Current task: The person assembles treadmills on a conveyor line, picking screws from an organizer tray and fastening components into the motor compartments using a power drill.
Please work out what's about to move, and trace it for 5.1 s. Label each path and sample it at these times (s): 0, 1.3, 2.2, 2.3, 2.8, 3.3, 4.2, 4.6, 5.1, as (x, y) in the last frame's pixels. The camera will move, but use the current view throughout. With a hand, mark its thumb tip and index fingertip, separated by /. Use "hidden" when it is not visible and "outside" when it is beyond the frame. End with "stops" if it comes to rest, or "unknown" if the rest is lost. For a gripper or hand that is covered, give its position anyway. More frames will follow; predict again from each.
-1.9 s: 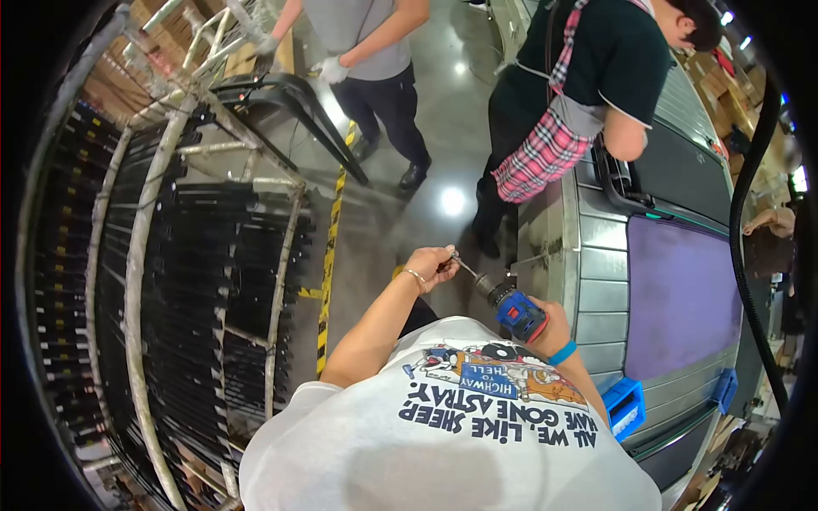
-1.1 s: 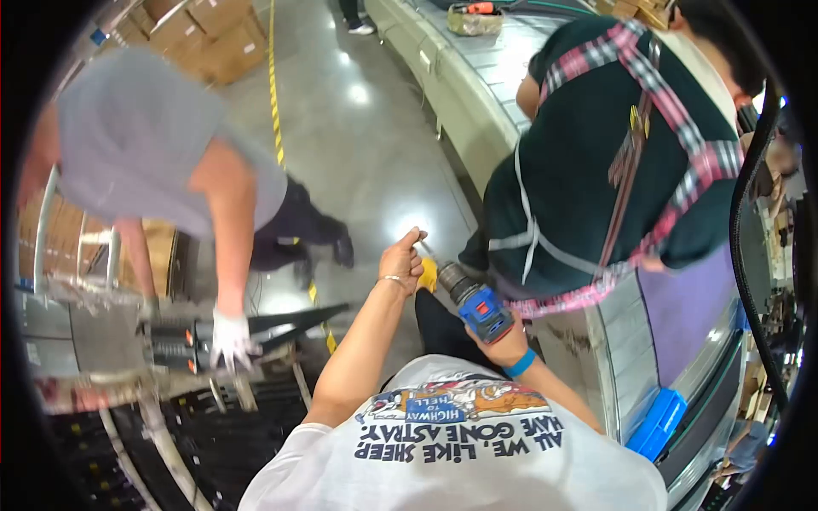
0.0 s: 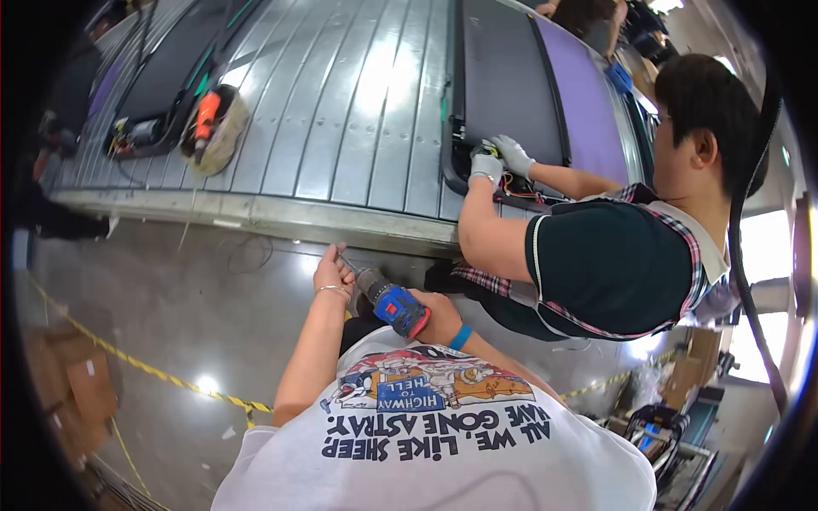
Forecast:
blue and red cordless drill: (395, 307) (507, 240) (523, 225) (526, 220) (512, 208) (517, 213) (522, 213) (517, 214) (511, 201)
yellow ground wire: hidden hidden (475, 153) (475, 153) (480, 150) (475, 167) (484, 175) stops
left hand: (331, 243)/(341, 244) (479, 155)/(475, 158) (484, 165)/(479, 172) (484, 165)/(480, 173) (469, 138)/(472, 137) (464, 169)/(458, 172) (474, 181)/(473, 180) (466, 190)/(472, 185) (462, 178)/(467, 176)
right hand: (400, 324)/(399, 298) (484, 235)/(493, 235) (525, 230)/(527, 220) (529, 223)/(530, 213) (517, 214)/(517, 207) (520, 222)/(522, 213) (531, 217)/(529, 205) (527, 215)/(527, 205) (517, 202)/(521, 195)

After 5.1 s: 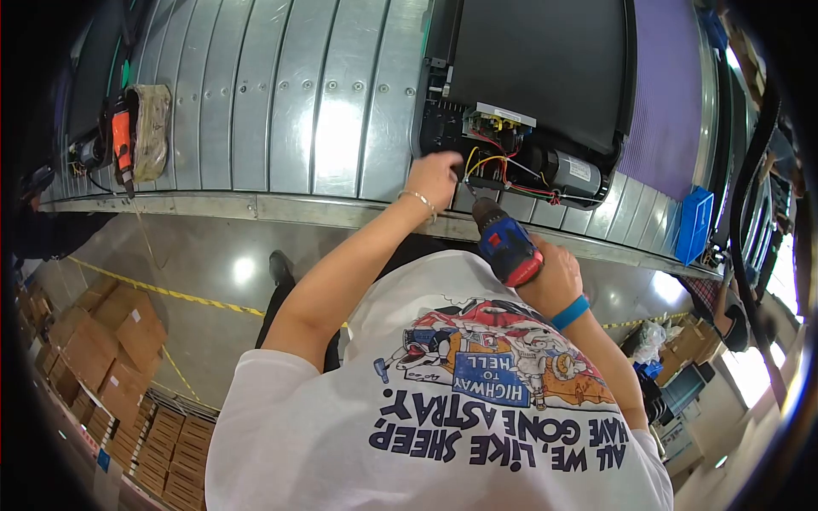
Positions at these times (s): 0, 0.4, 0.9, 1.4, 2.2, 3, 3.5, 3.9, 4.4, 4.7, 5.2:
blue and red cordless drill: (506, 245) (511, 216) (574, 126) (554, 93) (554, 93) (548, 88) (562, 271) (557, 281) (559, 264) (541, 231) (559, 195)
left hand: (448, 169)/(459, 161) (475, 165)/(463, 157) (473, 116)/(462, 115) (467, 165)/(459, 160) (479, 109)/(472, 103) (451, 177)/(458, 173) (487, 154)/(494, 156) (497, 168)/(503, 166) (518, 190)/(522, 191) (482, 167)/(483, 171) (511, 86)/(508, 84)
right hand: (508, 269)/(524, 246) (520, 244)/(536, 240) (593, 157)/(597, 115) (575, 115)/(569, 84) (495, 132)/(496, 114) (566, 112)/(570, 80) (549, 288)/(555, 268) (547, 299)/(553, 280) (551, 280)/(563, 262) (536, 246)/(548, 230) (554, 218)/(570, 214)

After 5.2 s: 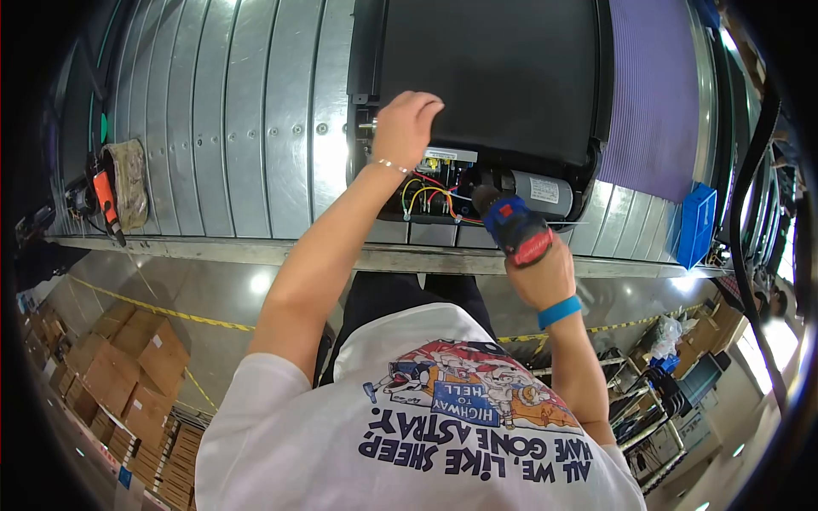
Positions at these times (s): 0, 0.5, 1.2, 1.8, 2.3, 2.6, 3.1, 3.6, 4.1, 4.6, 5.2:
blue and red cordless drill: (514, 226) (501, 213) (475, 283) (432, 240) (420, 226) (413, 223) (418, 197) (626, 288) (636, 373) (620, 403) (662, 382)
left hand: (438, 105)/(436, 103) (452, 106)/(451, 100) (407, 176)/(416, 180) (397, 183)/(387, 162) (387, 181)/(384, 161) (385, 182)/(381, 160) (329, 207)/(336, 186) (434, 230)/(447, 211) (560, 307)/(567, 287) (622, 348)/(623, 339) (688, 245)/(684, 240)
right hand: (508, 255)/(529, 247) (504, 239)/(525, 233) (474, 305)/(491, 285) (435, 266)/(457, 247) (431, 255)/(450, 224) (430, 244)/(448, 226) (439, 216)/(452, 204) (593, 307)/(601, 288) (617, 376)/(627, 372) (614, 402)/(620, 399) (662, 375)/(662, 374)

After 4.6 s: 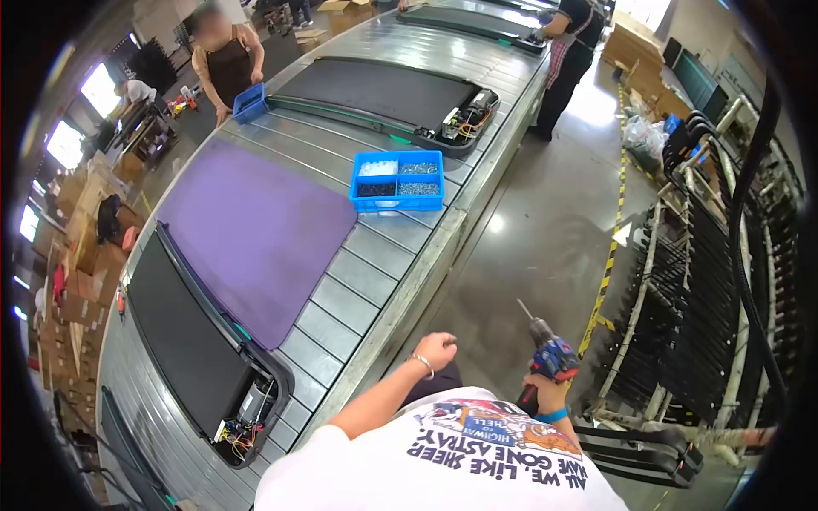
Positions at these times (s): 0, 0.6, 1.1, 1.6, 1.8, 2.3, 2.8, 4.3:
blue and red cordless drill: (552, 358) (618, 210) (606, 136) (614, 103) (611, 97) (604, 91) (567, 56) (517, 46)
blue screw organizer tray: (397, 180) (396, 182) (409, 188) (505, 177) (516, 162) (533, 106) (517, 62) (515, 55)
left hand: (452, 348)/(453, 338) (430, 178)/(430, 182) (440, 201)/(439, 200) (534, 194)/(535, 195) (547, 182)/(545, 185) (551, 126)/(545, 130) (535, 74)/(538, 80) (565, 111)/(564, 117)
right hand: (529, 377)/(539, 361) (601, 216)/(603, 214) (598, 143)/(597, 142) (614, 113)/(611, 111) (611, 106)/(608, 104) (604, 98)/(602, 96) (572, 60)/(570, 60) (527, 51)/(521, 46)

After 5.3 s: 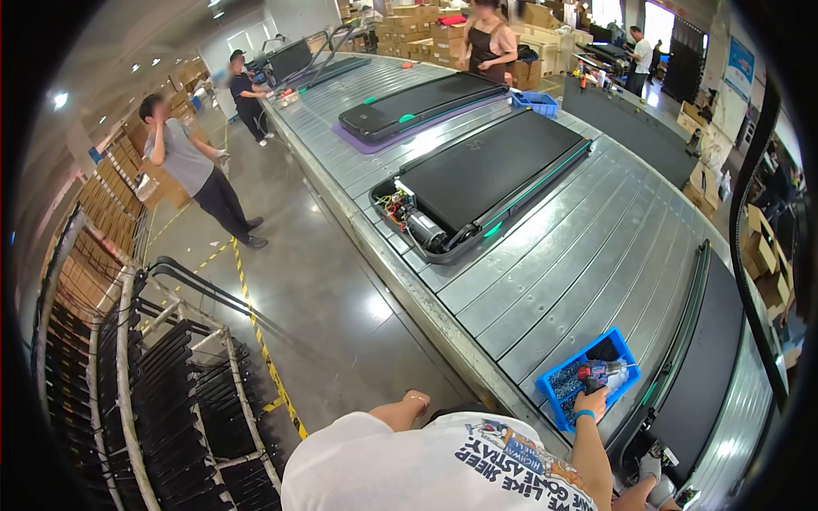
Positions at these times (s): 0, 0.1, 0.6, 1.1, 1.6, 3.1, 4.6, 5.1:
blue and red cordless drill: (598, 374) (598, 375) (599, 374) (606, 385) (608, 408) (554, 461) (590, 369) (590, 369)
left hand: (422, 407)/(419, 406) (429, 403)/(425, 406) (519, 358)/(515, 364) (580, 348)/(583, 349) (599, 358)/(602, 360) (557, 388)/(559, 392) (551, 352)/(544, 359) (549, 351)/(539, 356)
right hand: (583, 396)/(605, 389) (583, 395)/(604, 389) (587, 384)/(603, 375) (592, 396)/(591, 397) (593, 415)/(600, 410) (540, 479)/(561, 465) outside (650, 461)/(651, 463)

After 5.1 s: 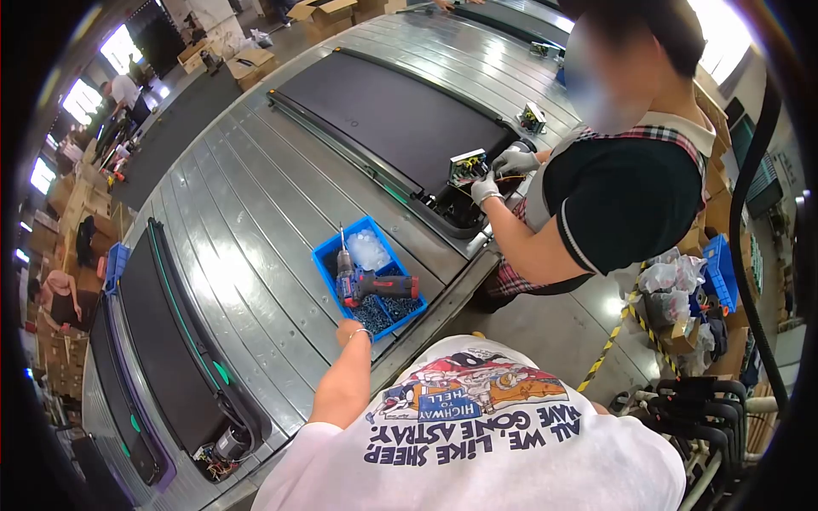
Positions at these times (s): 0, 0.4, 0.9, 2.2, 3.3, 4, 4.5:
control board with metal heat sink: (468, 166) (468, 166) (468, 166) (468, 166) (468, 166) (446, 210) (454, 201)
left hand: (341, 322)/(348, 329) (342, 324)/(353, 330) (349, 323)/(351, 326) (338, 326)/(351, 328) (340, 325)/(350, 332) (356, 314)/(362, 318) (348, 319)/(357, 324)
right hand: (473, 204)/(477, 199) (468, 199)/(471, 194) (467, 212)/(470, 205) (485, 189)/(485, 179) (491, 248)/(491, 247) (436, 193)/(436, 190) (460, 197)/(449, 189)

